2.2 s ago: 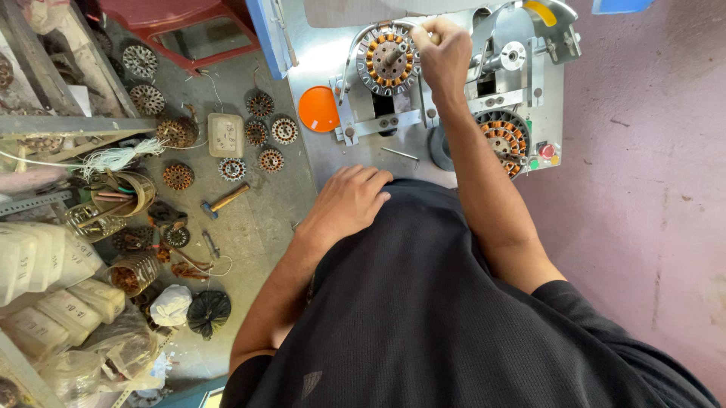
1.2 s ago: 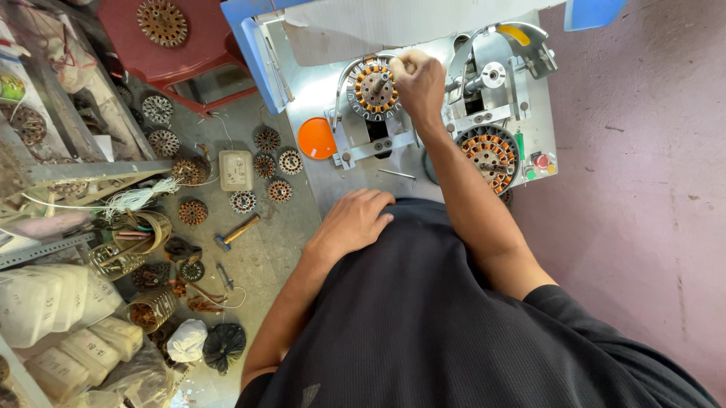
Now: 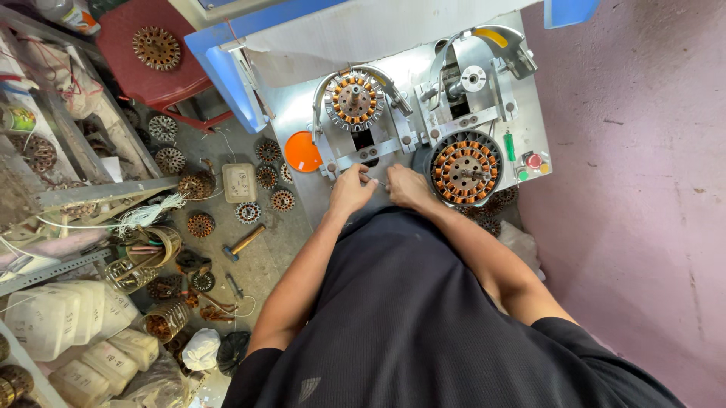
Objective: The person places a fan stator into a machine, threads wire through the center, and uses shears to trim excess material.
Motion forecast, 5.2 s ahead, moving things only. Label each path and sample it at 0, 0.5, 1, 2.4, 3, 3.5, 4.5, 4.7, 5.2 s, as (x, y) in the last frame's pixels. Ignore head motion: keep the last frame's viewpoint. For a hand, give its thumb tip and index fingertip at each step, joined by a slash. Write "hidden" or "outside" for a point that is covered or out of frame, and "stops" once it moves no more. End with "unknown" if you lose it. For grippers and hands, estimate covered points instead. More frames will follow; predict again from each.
L-shaped steel hex key: (373, 179) (383, 151) (385, 142) (390, 127) (392, 127) (391, 131) (366, 185) (374, 190) (379, 199)
left hand: (375, 181)/(366, 169) (379, 123)/(377, 121) (365, 118)/(361, 114) (364, 113)/(359, 111) (363, 113)/(362, 111) (375, 113)/(377, 111) (366, 194)/(363, 188) (369, 198)/(368, 190) (454, 197)/(450, 182)
right hand: (389, 187)/(392, 182) (396, 144)/(403, 138) (392, 145)/(394, 140) (401, 129)/(401, 128) (398, 135)/(399, 131) (406, 123)/(414, 122) (498, 211)/(504, 199) (493, 185)/(507, 166) (628, 176)/(630, 178)

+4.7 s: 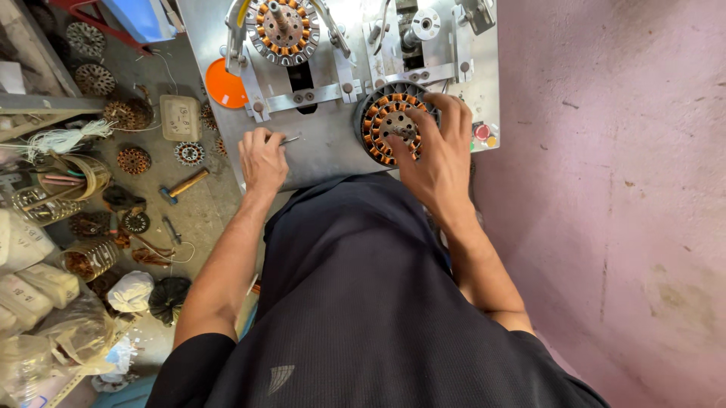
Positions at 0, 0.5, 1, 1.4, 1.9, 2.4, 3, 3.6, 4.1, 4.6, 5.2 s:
copper-wound fan stator with steel shaft: (396, 128) (396, 128) (411, 117) (403, 131) (435, 143) (436, 136) (417, 129) (414, 134) (405, 139) (411, 120) (397, 124)
left hand: (284, 149)/(283, 140) (359, 151)/(355, 134) (433, 140)/(421, 124) (413, 148)/(410, 147) (429, 167)/(427, 155) (346, 163)/(342, 168) (233, 178)/(242, 188) (220, 124)/(231, 140) (184, 78)/(204, 96) (241, 132)/(235, 142) (381, 125)/(386, 94)
right hand: (394, 139)/(409, 118) (512, 133)/(513, 135) (520, 186)/(545, 184) (510, 237)/(498, 152) (493, 191)/(433, 92) (454, 192)/(440, 90) (415, 185)/(423, 84) (415, 184)/(416, 90) (398, 193)/(389, 112) (397, 161)/(410, 90) (384, 168)/(399, 87)

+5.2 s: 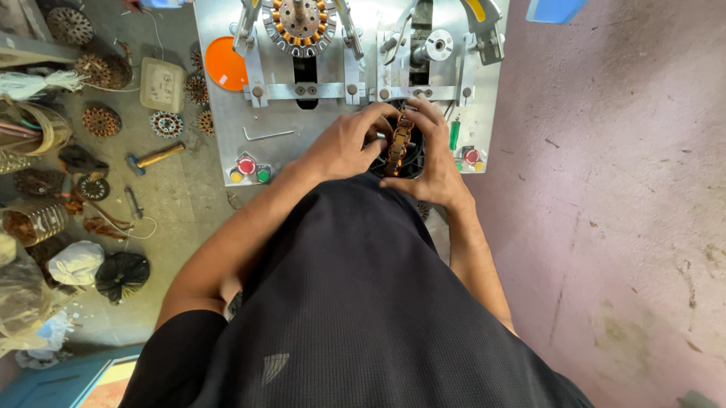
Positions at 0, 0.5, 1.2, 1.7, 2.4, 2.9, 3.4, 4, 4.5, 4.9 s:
copper-wound fan stator with steel shaft: (399, 144) (391, 148) (359, 141) (362, 142) (353, 139) (355, 133) (356, 138) stops
left hand: (386, 142)/(397, 115) (356, 143)/(354, 139) (266, 151)/(261, 146) (214, 136)/(212, 132) (206, 106)/(209, 111) (307, 119)/(307, 124) (323, 141)/(319, 140) (324, 136)/(330, 134) (322, 135)/(326, 136) (293, 97)/(298, 112)
right hand: (381, 184)/(411, 111) (428, 136)/(421, 124) (336, 167)/(367, 137) (331, 163)/(370, 136) (314, 166)/(304, 158) (314, 169)/(306, 162) (320, 176)/(313, 171) (371, 166)/(377, 168) (373, 160)/(379, 162) (386, 153)/(394, 154)

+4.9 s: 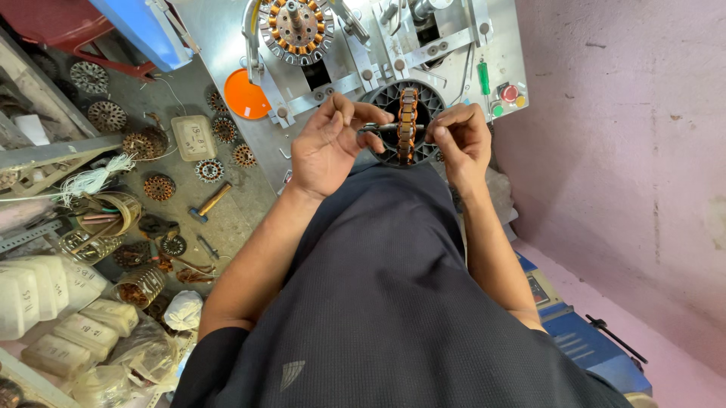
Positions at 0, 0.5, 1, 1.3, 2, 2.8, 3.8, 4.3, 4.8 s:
copper-wound fan stator with steel shaft: (407, 126) (405, 118) (402, 110) (401, 105) (411, 117) (411, 113) (410, 112) (408, 113) (398, 119)
left hand: (336, 113)/(344, 125) (423, 124)/(419, 97) (423, 128)/(426, 121) (419, 142)/(425, 129) (416, 135)/(414, 119) (413, 130)/(409, 124) (413, 129)/(405, 126) (410, 131)/(408, 129) (405, 139)/(403, 137)
right hand: (437, 127)/(446, 125) (448, 134)/(437, 127) (454, 129)/(455, 115) (461, 125)/(467, 115) (453, 120)/(467, 112) (454, 114)/(469, 109) (476, 102)/(480, 102) (422, 133)/(424, 125) (427, 138)/(430, 137)

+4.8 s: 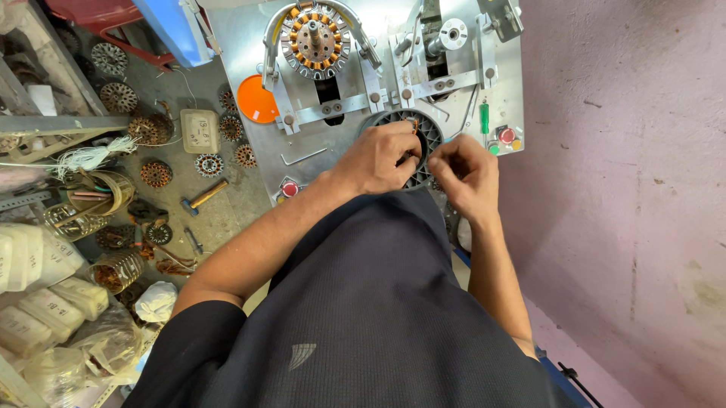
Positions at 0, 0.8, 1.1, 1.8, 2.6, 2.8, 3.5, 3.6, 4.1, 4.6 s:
copper-wound fan stator with steel shaft: (410, 138) (409, 144) (411, 142) (413, 144) (408, 140) (407, 141) (409, 159) (410, 162) (405, 158) (408, 154)
left hand: (413, 159)/(412, 157) (415, 161)/(416, 158) (417, 160)/(416, 158) (415, 161)/(415, 159) (414, 164)/(417, 161) (413, 165)/(416, 160) (414, 149)/(417, 150) (411, 153)/(418, 154) (434, 134)/(441, 124) (412, 140)/(412, 135)
right hand: (434, 161)/(437, 160) (432, 162)/(437, 156) (434, 165)/(438, 160) (425, 178)/(430, 172) (432, 168)/(435, 163) (430, 165)/(434, 161) (451, 157)/(458, 154) (452, 153)/(458, 152) (424, 157)/(424, 154) (428, 143)/(441, 137)

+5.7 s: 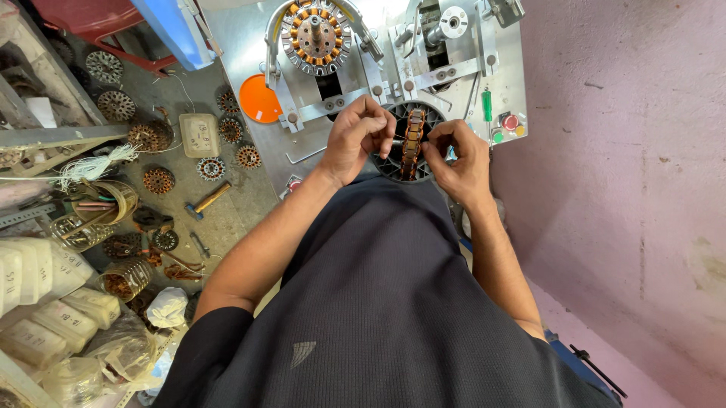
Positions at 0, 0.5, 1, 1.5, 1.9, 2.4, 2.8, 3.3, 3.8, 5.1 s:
copper-wound fan stator with steel shaft: (412, 144) (408, 144) (413, 142) (413, 135) (412, 142) (412, 142) (412, 142) (419, 142) (421, 130) (418, 127)
left hand: (380, 121)/(378, 123) (386, 152)/(380, 144) (385, 158)/(381, 153) (301, 174)/(298, 174) (389, 152)/(393, 152) (391, 147)/(394, 144) (378, 139)/(378, 140) (443, 118)/(435, 115) (432, 154)/(430, 138) (424, 145)/(421, 141)
right hand: (426, 144)/(435, 136) (406, 176)/(431, 144) (401, 168)/(423, 140) (391, 170)/(386, 156) (397, 186)/(394, 179) (433, 155)/(435, 153) (431, 144)/(435, 141) (467, 145)/(459, 137) (479, 126)/(493, 119) (436, 146)/(436, 135)

